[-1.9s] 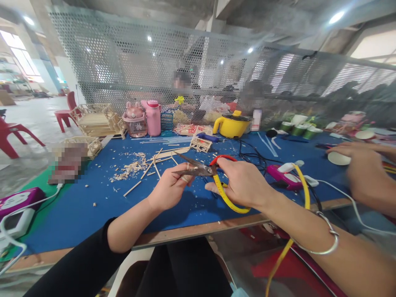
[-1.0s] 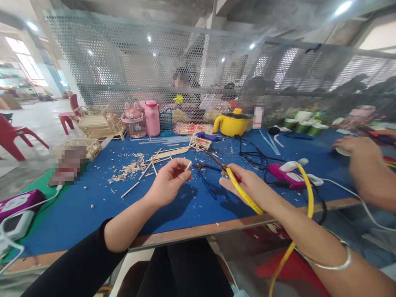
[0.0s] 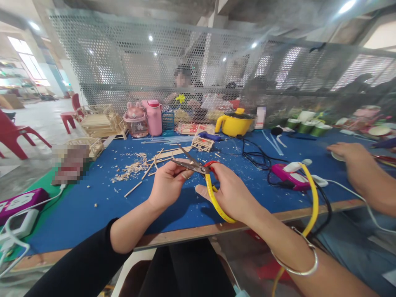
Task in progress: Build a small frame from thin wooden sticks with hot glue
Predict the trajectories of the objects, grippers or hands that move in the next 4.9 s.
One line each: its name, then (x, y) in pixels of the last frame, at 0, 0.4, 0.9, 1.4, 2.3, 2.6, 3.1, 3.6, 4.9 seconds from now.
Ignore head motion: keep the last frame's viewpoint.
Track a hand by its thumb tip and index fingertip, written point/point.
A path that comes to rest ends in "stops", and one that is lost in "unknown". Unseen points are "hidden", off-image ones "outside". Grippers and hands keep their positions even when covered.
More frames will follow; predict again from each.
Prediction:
scissors with red and yellow handles: (208, 174) (210, 174) (212, 175) (212, 176) (232, 172) (236, 171) stops
short wooden stick: (187, 170) hidden hidden hidden (180, 168) (176, 164) (192, 151) (193, 155) (179, 178)
rectangular wooden stick frame: (162, 163) (162, 163) (162, 163) (162, 163) (162, 163) (162, 163) (174, 170) (186, 171) (177, 171)
left hand: (196, 170)/(193, 166) (196, 171)/(195, 166) (196, 172)/(196, 169) (193, 172)/(196, 170) (182, 170)/(183, 158) (182, 167)/(182, 153) (167, 185)/(164, 185) (173, 187)/(172, 186) (173, 182)/(172, 182)

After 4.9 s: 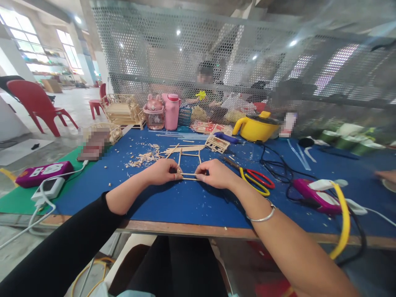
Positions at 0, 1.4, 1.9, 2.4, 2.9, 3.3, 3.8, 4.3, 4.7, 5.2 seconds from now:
short wooden stick: (188, 174) (191, 174) (191, 175) (192, 166) (194, 156) (191, 153) (185, 177) (186, 180) (194, 170) (193, 158)
rectangular wooden stick frame: (189, 165) (189, 166) (190, 166) (192, 163) (195, 157) (192, 153) (187, 146) (193, 144) (196, 151) (192, 154)
left hand: (182, 177)/(181, 176) (182, 180)/(181, 178) (181, 179)/(181, 178) (183, 173)/(181, 174) (183, 161)/(179, 167) (184, 158)/(179, 163) (183, 154)/(181, 159) (186, 149)/(184, 153) (185, 161)/(185, 159) (190, 166)/(190, 165)
right hand: (198, 176)/(195, 178) (204, 176)/(202, 178) (203, 181)/(202, 176) (204, 169)/(203, 166) (220, 153)/(209, 158) (224, 131)/(227, 130) (212, 131)/(206, 130) (188, 184)/(182, 187) (201, 177)/(193, 178) (198, 160)/(196, 162)

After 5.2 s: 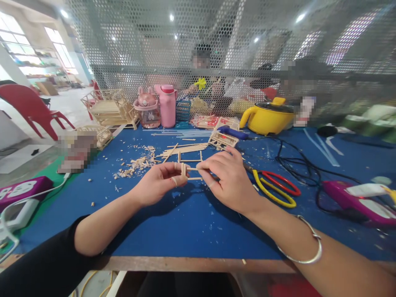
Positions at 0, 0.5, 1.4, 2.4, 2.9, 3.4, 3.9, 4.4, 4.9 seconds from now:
blue hot glue gun: (233, 133) (233, 133) (233, 133) (233, 133) (233, 133) (233, 133) (233, 133) (229, 131) (243, 138)
left hand: (190, 179)/(190, 175) (190, 175)/(188, 179) (189, 174)/(184, 180) (183, 166)/(185, 169) (185, 168)/(185, 171) (186, 170)/(183, 172) (182, 164)/(182, 168) (179, 163)/(179, 164) (184, 170)/(182, 154)
right hand: (200, 169)/(199, 171) (196, 176)/(192, 177) (213, 172)/(212, 171) (212, 168)/(213, 170) (212, 167)/(213, 169) (212, 167)/(213, 168) (225, 153)/(215, 153) (221, 139)/(229, 134) unknown

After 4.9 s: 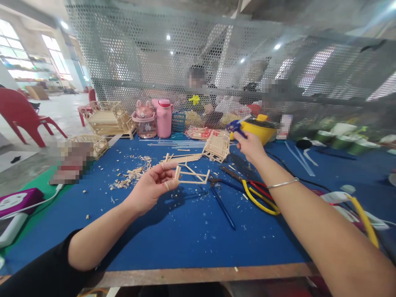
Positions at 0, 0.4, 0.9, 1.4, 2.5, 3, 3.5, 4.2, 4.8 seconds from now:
rectangular wooden stick frame: (190, 173) (192, 178) (192, 181) (193, 182) (183, 182) (185, 183) stops
blue hot glue gun: (232, 151) (251, 165) (253, 195) (249, 194) (242, 176) (208, 163) (215, 169) (203, 178) (201, 180)
left hand: (180, 181)/(179, 165) (185, 189)/(183, 171) (185, 191)/(185, 174) (185, 192)/(185, 174) (171, 205)/(177, 191) (160, 186)/(170, 183) (171, 194)/(176, 200) (172, 196)/(175, 197) (172, 196)/(175, 197)

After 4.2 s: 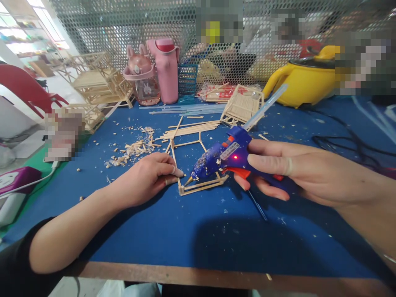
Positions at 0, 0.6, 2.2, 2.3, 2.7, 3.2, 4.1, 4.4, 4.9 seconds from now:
rectangular wooden stick frame: (195, 166) (195, 164) (194, 155) (194, 155) (195, 157) (195, 153) (193, 162) (204, 180) (204, 181)
blue hot glue gun: (228, 156) (224, 158) hidden (313, 161) (317, 163) hidden (388, 80) (290, 120) (240, 144)
left hand: (179, 178)/(183, 177) (178, 177)/(184, 177) (160, 134)/(169, 142) (159, 135)/(168, 142) (160, 137)/(171, 142) (154, 131)/(162, 137) (185, 136)/(179, 148) (196, 152)/(185, 166) (188, 160)/(179, 170)

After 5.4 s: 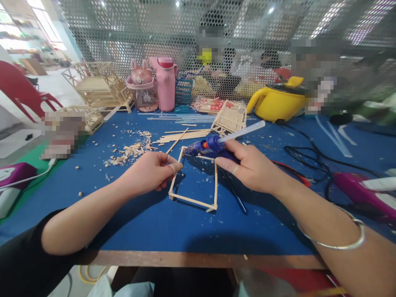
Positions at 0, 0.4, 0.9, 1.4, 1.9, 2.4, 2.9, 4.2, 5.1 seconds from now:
rectangular wooden stick frame: (196, 180) (195, 179) (198, 176) (197, 176) (197, 177) (197, 177) (197, 177) (195, 178) (196, 190)
blue hot glue gun: (213, 148) (213, 148) (231, 144) (226, 150) (222, 153) (223, 150) (276, 91) (242, 110) (242, 110)
left hand: (186, 167)/(179, 175) (187, 167)/(177, 176) (184, 165)/(178, 173) (183, 167)/(178, 175) (182, 166)/(177, 176) (182, 167)/(177, 176) (182, 155)/(175, 169) (158, 143)/(159, 140) (152, 140)/(154, 138)
right hand: (216, 159)/(211, 150) (217, 160)/(211, 150) (237, 154)/(233, 151) (232, 161)/(228, 147) (224, 164)/(224, 152) (226, 159)/(224, 145) (279, 96)/(269, 93) (200, 201)/(206, 208) (234, 185)/(238, 189)

